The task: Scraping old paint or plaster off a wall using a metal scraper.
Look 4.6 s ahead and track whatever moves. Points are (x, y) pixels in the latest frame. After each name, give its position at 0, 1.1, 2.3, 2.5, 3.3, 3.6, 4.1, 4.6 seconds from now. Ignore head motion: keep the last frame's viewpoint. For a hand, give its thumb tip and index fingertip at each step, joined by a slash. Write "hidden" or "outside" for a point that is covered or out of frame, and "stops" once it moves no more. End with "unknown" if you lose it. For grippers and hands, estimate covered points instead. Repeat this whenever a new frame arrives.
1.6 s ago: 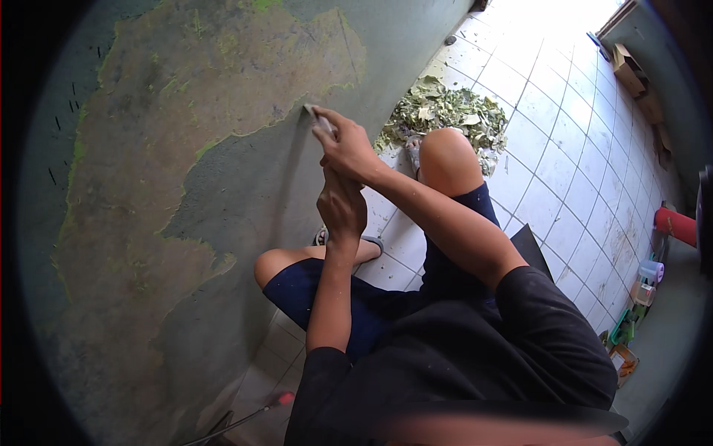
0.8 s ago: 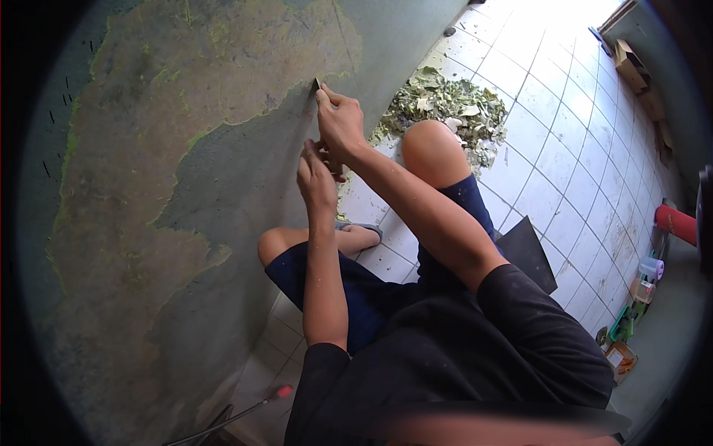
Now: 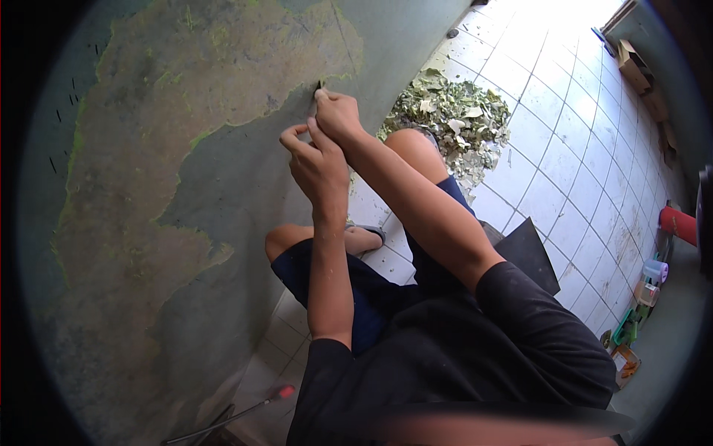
metal scraper with wooden handle: (322, 103) (316, 109) (335, 131) (344, 129) (364, 134) (350, 95) (342, 41) (349, 32)
left hand: (313, 119)/(306, 129) (310, 129)/(302, 138) (323, 126)/(315, 141) (343, 139)/(336, 156) (352, 111)/(352, 124) (323, 76)/(330, 88) (337, 31)/(333, 44) (336, 26)/(345, 21)
right hand: (317, 89)/(316, 96) (313, 102)/(308, 116) (337, 113)/(334, 128) (343, 121)/(342, 132) (359, 131)/(362, 135) (355, 117)/(359, 92) (355, 67)/(346, 45) (349, 60)/(349, 33)

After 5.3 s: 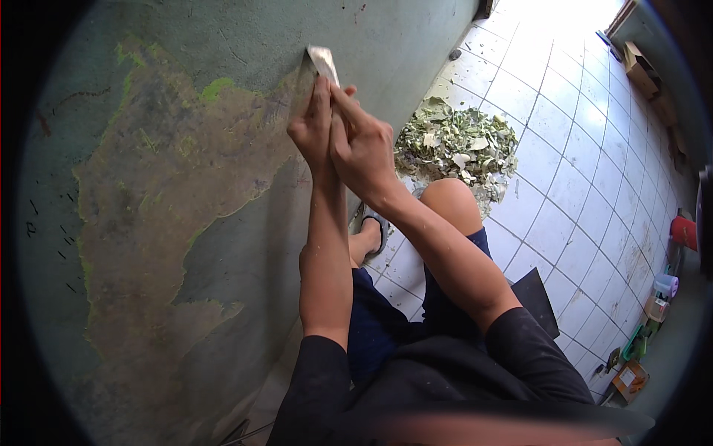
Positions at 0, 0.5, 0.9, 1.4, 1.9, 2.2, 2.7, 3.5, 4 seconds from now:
metal scraper with wooden handle: (331, 81) (329, 83) (330, 92) (326, 90) (325, 79) (326, 92) (324, 89) (317, 72) (314, 95)
left hand: (320, 85)/(332, 80) (317, 85)/(339, 93) (322, 89)/(340, 97) (316, 89)/(339, 103) (320, 83)/(340, 93) (318, 93)/(337, 107) (312, 89)/(332, 97) (309, 81)/(331, 97) (305, 92)/(326, 106)
right hand: (339, 120)/(336, 86) (338, 128)/(332, 93) (340, 129)/(333, 92) (341, 130)/(331, 96) (344, 122)/(332, 87) (342, 131)/(330, 97) (336, 132)/(326, 99) (335, 121)/(322, 89) (333, 137)/(319, 103)

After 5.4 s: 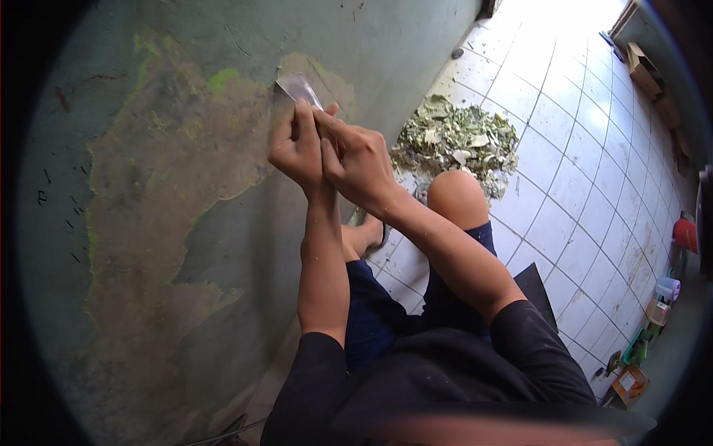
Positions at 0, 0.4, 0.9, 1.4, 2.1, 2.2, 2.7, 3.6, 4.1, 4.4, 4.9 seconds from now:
metal scraper with wooden handle: (312, 104) (308, 81) (312, 105) (304, 88) (303, 71) (307, 88) (301, 76) (304, 93) (286, 75) (333, 51) (337, 129)
left hand: (299, 98)/(320, 110) (296, 85)/(314, 99) (297, 98)/(314, 106) (295, 87)/(315, 96) (294, 77)/(315, 84) (295, 82)/(317, 89) (292, 76)/(313, 84) (294, 83)/(312, 94) (278, 70)/(296, 76) (315, 75)/(328, 65) (325, 117)/(347, 122)
right hand: (327, 135)/(314, 106) (318, 122)/(309, 90) (322, 137)/(310, 107) (322, 130)/(311, 100) (319, 112)/(308, 84) (324, 123)/(312, 95) (319, 113)/(306, 86) (324, 124)/(312, 95) (292, 110)/(289, 81) (332, 64)/(338, 47) (328, 107)/(350, 113)

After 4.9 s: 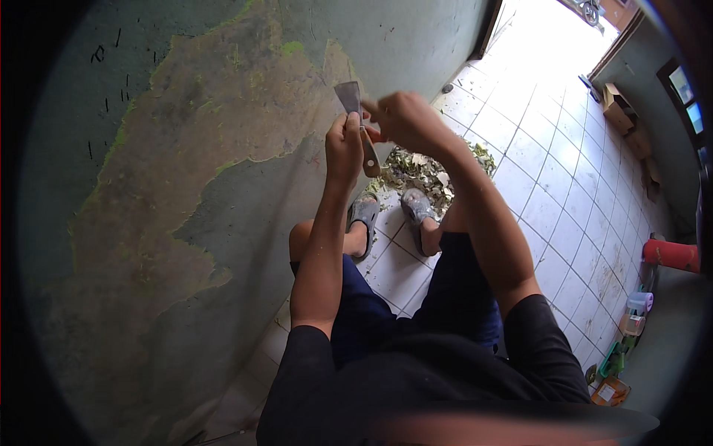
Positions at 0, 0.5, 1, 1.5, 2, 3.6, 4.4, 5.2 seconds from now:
metal scraper with wooden handle: (360, 126) (344, 99) (330, 105) (324, 104) (323, 98) (322, 90) (316, 80) (324, 80)
left hand: (353, 113)/(369, 122) (350, 120)/(362, 132) (349, 136)/(356, 141) (345, 136)/(356, 143) (337, 125)/(350, 137) (344, 119)/(353, 118) (334, 119)/(337, 114) (340, 113)/(343, 110)
right hand: (363, 103)/(375, 113) (337, 81)/(331, 100) (326, 84)/(326, 105) (318, 82)/(319, 106) (318, 74)/(316, 97) (315, 70)/(320, 95) (314, 66)/(313, 92) (320, 57)/(319, 81)

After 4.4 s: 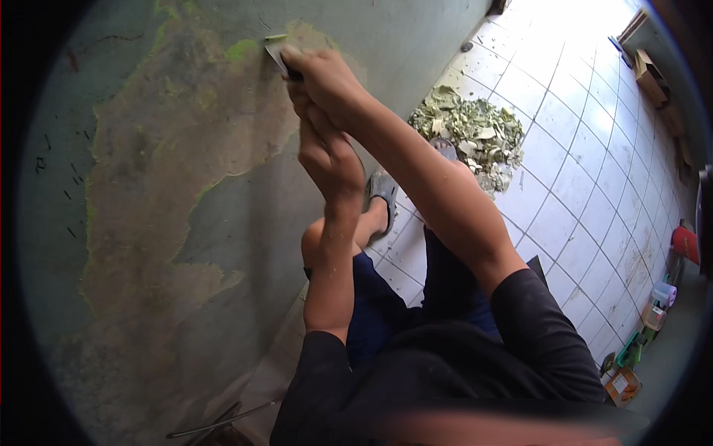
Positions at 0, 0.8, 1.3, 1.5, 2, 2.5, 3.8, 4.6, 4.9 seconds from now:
metal scraper with wooden handle: (291, 72) (300, 70) (308, 66) (307, 54) (303, 51) (295, 46) (279, 68) (273, 73) (262, 67)
left hand: (316, 115)/(325, 104) (323, 106)/(331, 98) (328, 101)/(340, 99) (329, 94)/(340, 95) (327, 90)/(342, 92) (320, 90)/(345, 100) (303, 106)/(328, 99) (295, 108)/(323, 98) (286, 107)/(311, 96)
right hand: (285, 57)/(289, 86) (291, 45)/(294, 72) (304, 37)/(306, 66) (300, 39)/(305, 64) (299, 31)/(301, 59) (290, 33)/(296, 61) (270, 50)/(279, 80) (262, 49)/(271, 79) (250, 49)/(258, 78)

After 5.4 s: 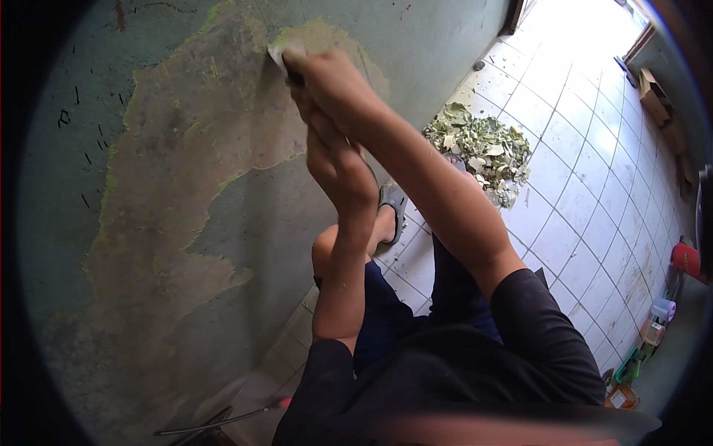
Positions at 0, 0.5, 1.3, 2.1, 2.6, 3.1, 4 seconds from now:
metal scraper with wooden handle: (292, 76) (300, 79) (284, 56) (285, 0) (380, 102) (394, 101) (368, 103)
left hand: (314, 111)/(335, 100) (317, 106)/(352, 110) (306, 99)/(343, 105) (302, 45)/(339, 70) (377, 117)/(381, 140) (298, 196)/(459, 307) (381, 219)/(460, 297)
right hand: (285, 51)/(291, 82) (292, 48)/(299, 77) (273, 39)/(282, 67) outside/(280, 16) (366, 67)/(370, 76) (382, 76)/(392, 70) (352, 74)/(351, 84)

